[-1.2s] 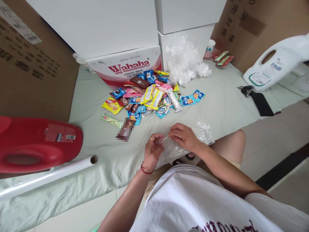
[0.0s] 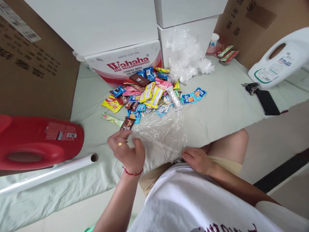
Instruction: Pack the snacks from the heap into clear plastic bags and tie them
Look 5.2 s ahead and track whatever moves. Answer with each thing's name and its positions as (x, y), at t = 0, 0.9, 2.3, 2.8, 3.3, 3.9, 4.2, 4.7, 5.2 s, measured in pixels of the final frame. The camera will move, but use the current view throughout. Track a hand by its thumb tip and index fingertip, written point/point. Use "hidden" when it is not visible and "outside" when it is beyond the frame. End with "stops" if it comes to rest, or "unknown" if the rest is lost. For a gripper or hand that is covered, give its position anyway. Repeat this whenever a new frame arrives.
clear plastic wrap sheet: (162, 137) (172, 138) (170, 138) (168, 142) (167, 140) (172, 144) (172, 140) (168, 141) (171, 138)
light green snack bar: (112, 119) (112, 119) (114, 107) hidden hidden (167, 134) (171, 129) (165, 141) (170, 140)
left hand: (137, 138)/(134, 133) (159, 137)/(157, 130) (154, 135)/(153, 126) (153, 134)/(153, 126) (154, 134)/(152, 125) (150, 132)/(152, 124) (152, 132)/(152, 124) (147, 131)/(150, 125) (153, 133)/(152, 124)
right hand: (184, 157)/(182, 158) (187, 135)/(182, 127) (117, 109)/(122, 107) unknown

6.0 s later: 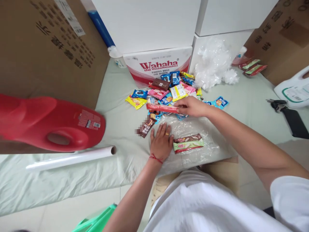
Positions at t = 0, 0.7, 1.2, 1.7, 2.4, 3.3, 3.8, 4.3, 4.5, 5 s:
clear plastic wrap sheet: (189, 143) (189, 144) (189, 142) (188, 143) (188, 142) (188, 142) (187, 143) (185, 138) (183, 139) (184, 135)
red snack bar: (163, 108) (187, 136) (187, 134) (187, 134) (187, 134) hidden hidden hidden hidden hidden
red snack bar: hidden hidden hidden hidden (154, 84) (193, 136) stops
dark brown snack packet: (161, 84) (161, 84) (161, 84) (157, 83) hidden (175, 81) stops
left hand: (172, 135)/(171, 126) (171, 134)/(170, 126) (170, 134)/(171, 126) (171, 134)/(170, 126) (171, 134)/(171, 126) (170, 134)/(171, 126) (168, 133)/(165, 123) (154, 148)/(157, 135) (168, 168)/(168, 146) (159, 139)/(159, 144)
right hand: (177, 111)/(173, 111) (200, 134)/(193, 134) (188, 117)/(186, 120) (160, 87)/(159, 80) (159, 89)/(161, 85) (203, 167)/(199, 144) (208, 166)/(200, 162) (202, 135)/(199, 137) (199, 132)/(197, 133) (202, 131)/(201, 132)

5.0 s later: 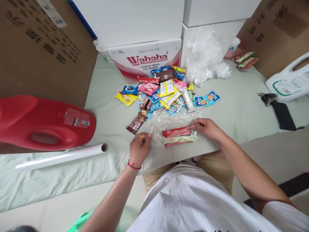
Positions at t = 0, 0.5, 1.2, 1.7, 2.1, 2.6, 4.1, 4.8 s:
clear plastic wrap sheet: (174, 130) (177, 127) (176, 125) (175, 126) (175, 127) (175, 133) (171, 136) (170, 138)
light green snack bar: (179, 139) (179, 139) (179, 139) (179, 139) (179, 139) (173, 141) (166, 142) (166, 143)
left hand: (149, 135)/(149, 140) (166, 147)/(163, 134) (154, 124)/(151, 124) (172, 135)/(177, 129) (173, 135)/(179, 132) (168, 134)/(161, 126) (138, 138)/(138, 140) (149, 131)/(145, 124)
right hand: (191, 126)/(191, 127) (196, 126)/(195, 127) (177, 137)/(172, 131) (181, 115)/(179, 112) (180, 116)/(180, 117) (178, 142)/(172, 141) (180, 145)/(168, 146) (177, 145)/(167, 147)

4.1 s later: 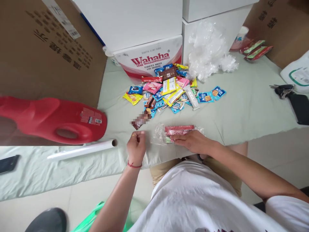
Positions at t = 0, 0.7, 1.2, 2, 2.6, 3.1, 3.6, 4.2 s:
clear plastic wrap sheet: (175, 134) (175, 135) (178, 134) (185, 133) (187, 133) (179, 132) (179, 131) (180, 129)
light green snack bar: (169, 139) (169, 140) (168, 142) (186, 141) (186, 141) (170, 138) hidden hidden
red snack bar: (179, 130) (180, 130) (184, 129) (185, 125) (189, 126) (179, 128) (177, 127) (180, 124)
left hand: (143, 135)/(143, 138) (153, 128)/(150, 122) (160, 137)/(157, 140) (179, 140)/(176, 130) (189, 143)/(180, 130) (182, 141)/(183, 131) (178, 144)/(182, 134) (183, 145)/(186, 132)
right hand: (184, 142)/(172, 144) (180, 143)/(171, 145) (181, 143)/(172, 145) (219, 132)/(213, 128) (198, 131)/(199, 129) (182, 130)/(182, 132) (185, 145)/(180, 133) (188, 145)/(184, 127)

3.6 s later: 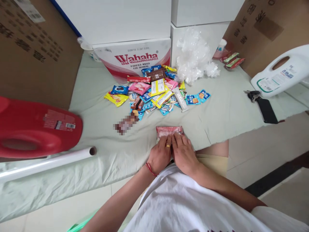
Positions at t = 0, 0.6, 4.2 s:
clear plastic wrap sheet: (169, 133) (170, 132) (229, 54)
left hand: (168, 146)/(172, 135) (174, 146)/(177, 134) (147, 151)/(148, 147)
right hand: (175, 146)/(170, 135) (178, 147)/(175, 129) (192, 80)/(194, 79)

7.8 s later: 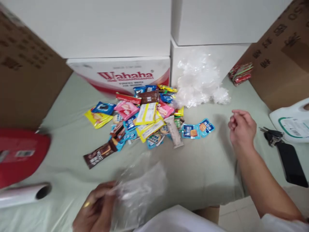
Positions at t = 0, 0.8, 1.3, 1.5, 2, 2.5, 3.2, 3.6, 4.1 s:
clear plastic wrap sheet: (138, 193) (162, 166) (169, 171) (171, 177) (159, 183) (160, 192) (188, 208) (170, 217) (180, 219)
left hand: (115, 189)/(116, 192) (152, 164)/(154, 150) (145, 152)/(146, 152) (146, 155)/(147, 154) (131, 151)/(145, 153) (142, 172)/(143, 172) (169, 201)/(168, 205) (158, 213)/(151, 214) outside
right hand: (234, 113)/(233, 113) (172, 173)/(171, 170) (192, 196)/(195, 192) (184, 204)/(190, 192) (166, 181)/(170, 178) (176, 185)/(181, 181) (206, 206)/(208, 212) (217, 226)/(218, 210) (191, 210)/(188, 184)

